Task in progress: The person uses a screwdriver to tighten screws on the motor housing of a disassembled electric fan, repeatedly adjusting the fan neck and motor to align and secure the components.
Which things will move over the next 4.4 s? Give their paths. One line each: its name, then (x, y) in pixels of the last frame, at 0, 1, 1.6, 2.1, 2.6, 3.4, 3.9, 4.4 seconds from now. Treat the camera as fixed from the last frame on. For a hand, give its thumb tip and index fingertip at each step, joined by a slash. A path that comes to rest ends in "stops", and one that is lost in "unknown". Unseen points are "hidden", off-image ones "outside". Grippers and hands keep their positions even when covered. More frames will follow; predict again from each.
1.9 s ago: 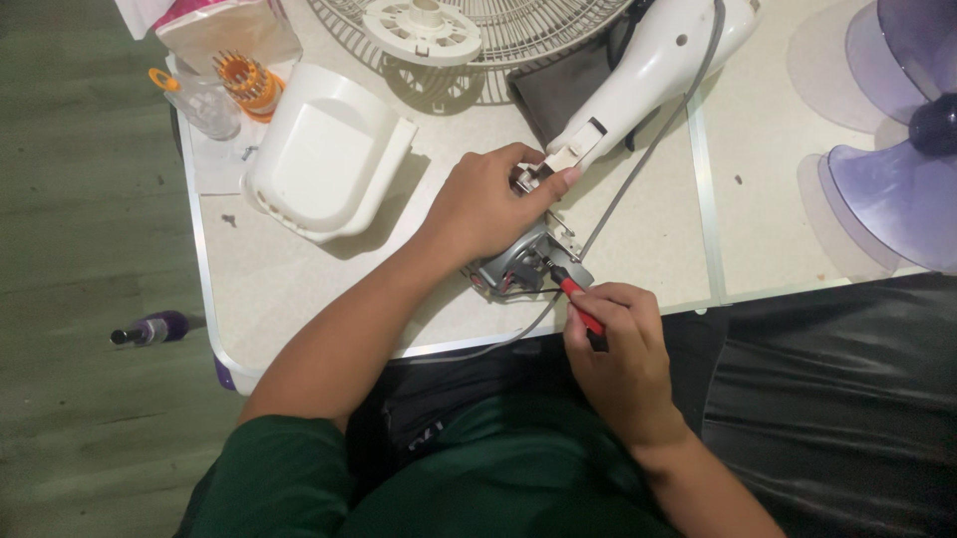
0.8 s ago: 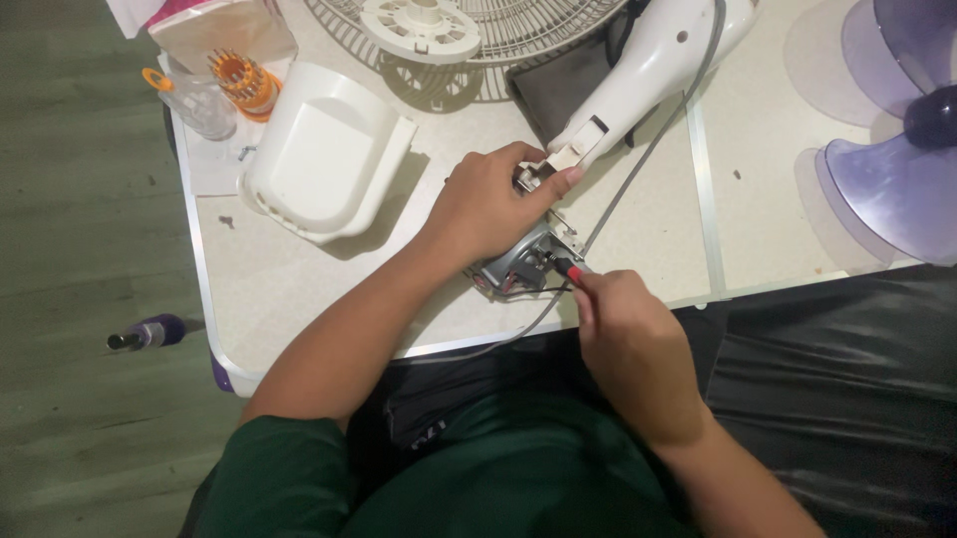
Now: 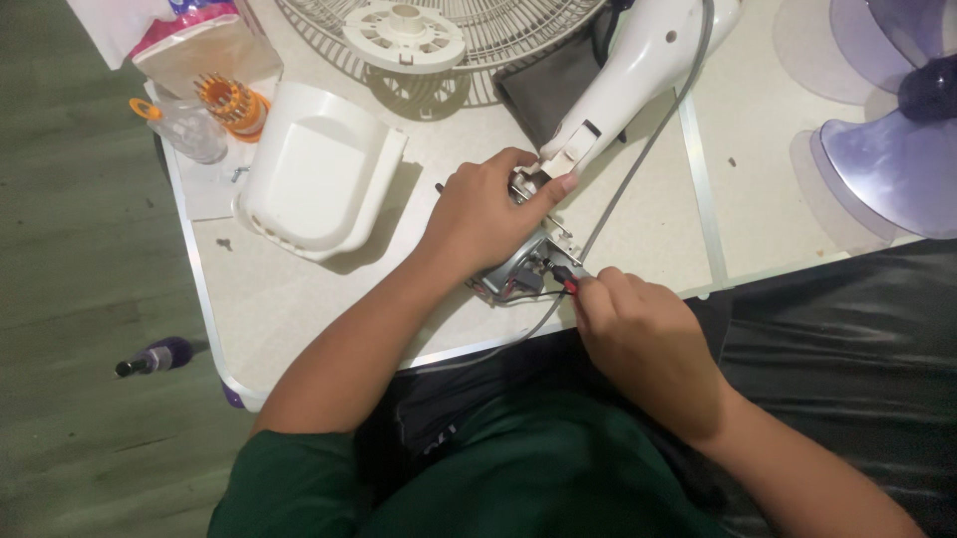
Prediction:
red and black screwdriver: (571, 284) (575, 291) (604, 337) (591, 311) stops
right hand: (578, 295)/(602, 309) (576, 300)/(593, 302) (602, 346)/(613, 330) (578, 308)/(590, 294) (579, 309)/(595, 297) (574, 305)/(582, 291) (570, 305)/(585, 291) (567, 301)/(581, 297)

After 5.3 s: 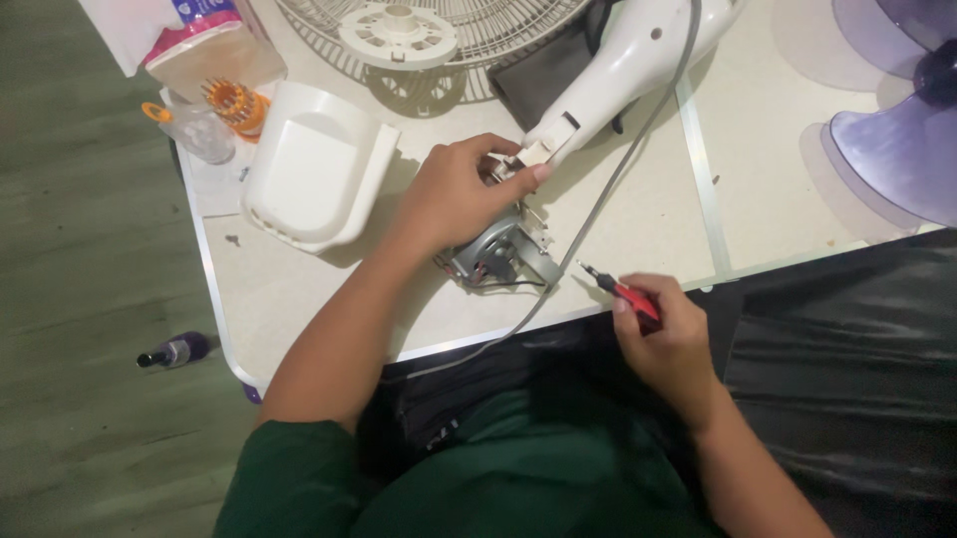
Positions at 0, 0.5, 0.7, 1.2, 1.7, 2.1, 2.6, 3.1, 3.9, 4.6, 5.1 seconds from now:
red and black screwdriver: (627, 294) (604, 261) (596, 262) (596, 255) (598, 257) (594, 252) (588, 258) (588, 250) (588, 247) (580, 249) (592, 257)
fan motor with white and purple neck: (588, 105) (634, 171) (637, 169) (637, 173) (637, 172) (638, 173) (639, 180) (639, 164) (636, 166) (634, 159) (641, 174)
left hand: (546, 177)/(513, 155) (559, 227)/(540, 185) (560, 224)/(542, 184) (560, 230)/(541, 191) (560, 229)/(541, 190) (561, 230)/(542, 189) (560, 231)/(542, 191) (567, 220)/(543, 186) (565, 221)/(538, 186) (565, 216)/(536, 181) (566, 225)/(541, 195)
right hand: (618, 296)/(629, 279) (606, 271)/(601, 252) (598, 274)/(594, 254) (601, 266)/(590, 247) (599, 269)/(590, 253) (600, 264)/(588, 248) (586, 261)/(577, 257) (600, 258)/(594, 241) (609, 257)/(598, 238) (590, 261)/(584, 237) (589, 272)/(589, 271)

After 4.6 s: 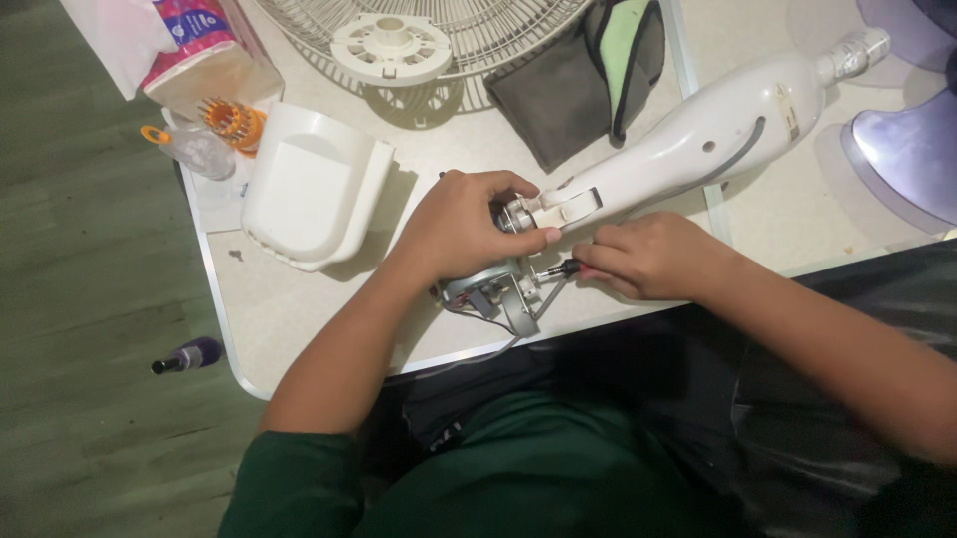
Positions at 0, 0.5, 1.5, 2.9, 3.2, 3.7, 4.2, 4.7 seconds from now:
red and black screwdriver: (576, 267) (590, 272) (597, 271) (595, 250) (592, 254) (585, 263) (593, 269) (585, 267)
right hand: (587, 279)/(580, 255) (586, 289)/(588, 286) (603, 294)/(597, 279) (603, 258)/(594, 242) (598, 256)/(589, 250) (595, 275)/(591, 256) (597, 293)/(597, 270) (598, 274)/(589, 261)

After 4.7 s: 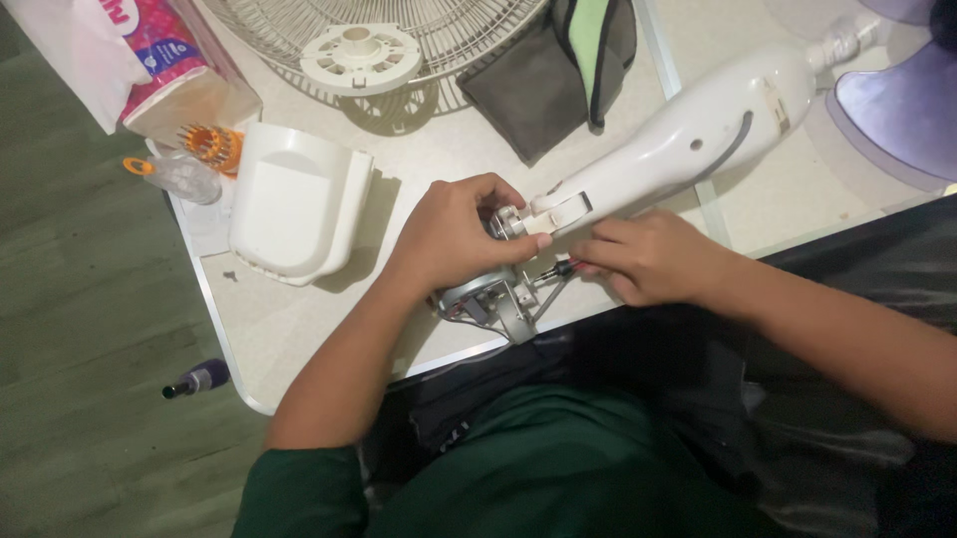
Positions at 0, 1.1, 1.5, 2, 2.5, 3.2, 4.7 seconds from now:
red and black screwdriver: (574, 266) (740, 228) (770, 223) hidden hidden hidden (820, 275)
fan motor with white and purple neck: (616, 182) (624, 181) (642, 195) (631, 187) (636, 179) (673, 273) (690, 274)
left hand: (545, 248)/(513, 213) (577, 268)/(527, 222) (580, 278)/(542, 237) (479, 298)/(419, 273) (508, 293)/(438, 262) (503, 407)/(370, 365) (522, 471)/(383, 369)
right hand: (588, 272)/(578, 259) (729, 226)/(734, 209) (742, 221)/(751, 198) (642, 240)/(613, 170) (634, 222)/(629, 182) (621, 280)/(624, 253) (634, 222)/(647, 215)

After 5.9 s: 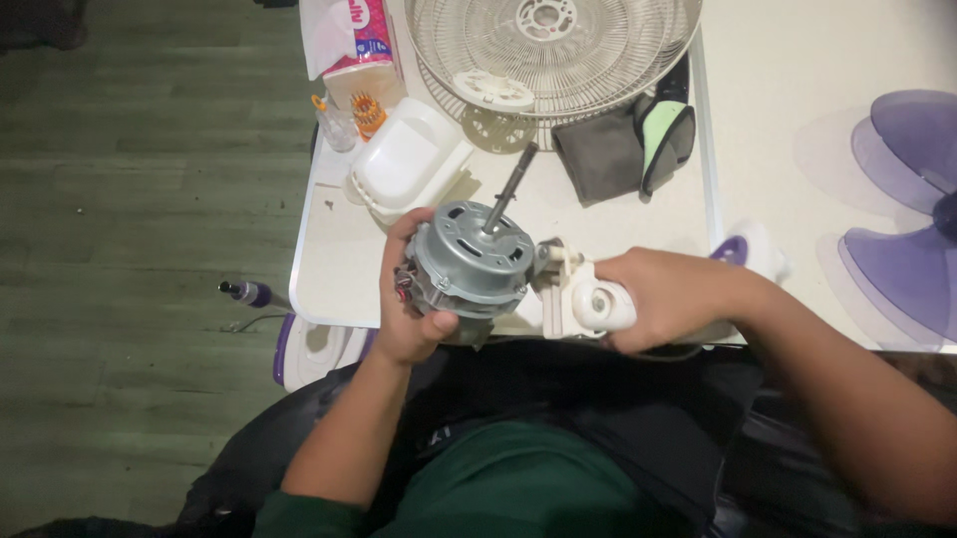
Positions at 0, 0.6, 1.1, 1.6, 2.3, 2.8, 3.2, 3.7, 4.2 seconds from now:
fan motor with white and purple neck: (636, 296) (630, 246) (635, 248) (644, 270) (647, 285) (647, 303) (648, 304) (651, 314) (650, 312)
left hand: (449, 318)/(428, 208) (412, 240)/(432, 213) (420, 255)/(435, 219) (396, 256)/(456, 223) (394, 265)/(452, 225) (415, 257)/(471, 235) (420, 251)/(474, 236) (409, 259)/(475, 234) (415, 251)/(475, 236)
right hand: (612, 347)/(576, 310) (585, 273)/(593, 226) (589, 262)/(606, 228) (608, 287)/(621, 248) (621, 282)/(625, 264) (607, 336)/(615, 282) (614, 333)/(622, 282) (633, 325)/(637, 294) (628, 325)/(632, 294)

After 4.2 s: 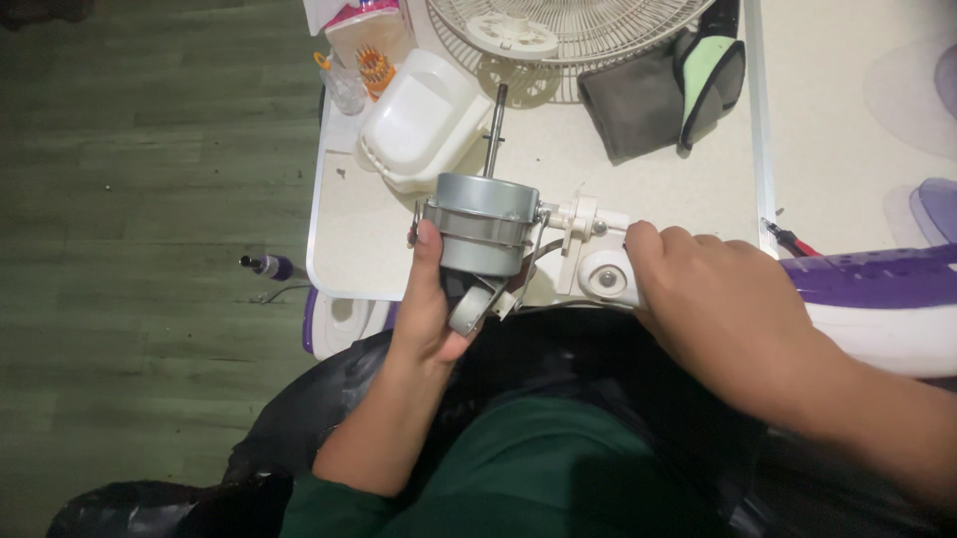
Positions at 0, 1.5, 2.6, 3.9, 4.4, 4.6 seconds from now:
fan motor with white and purple neck: (677, 285) (676, 291) (666, 184) (663, 166) (666, 143) (663, 144)
left hand: (418, 225)/(484, 203) (442, 224)/(504, 217) (463, 183)/(487, 178) (496, 193)/(494, 171) (513, 200)/(498, 171) (512, 200)/(498, 173)
right hand: (652, 299)/(657, 265) (632, 321)/(644, 269) (646, 230)/(625, 194) (539, 271)/(558, 224) (555, 267)/(580, 225) (550, 261)/(576, 223)

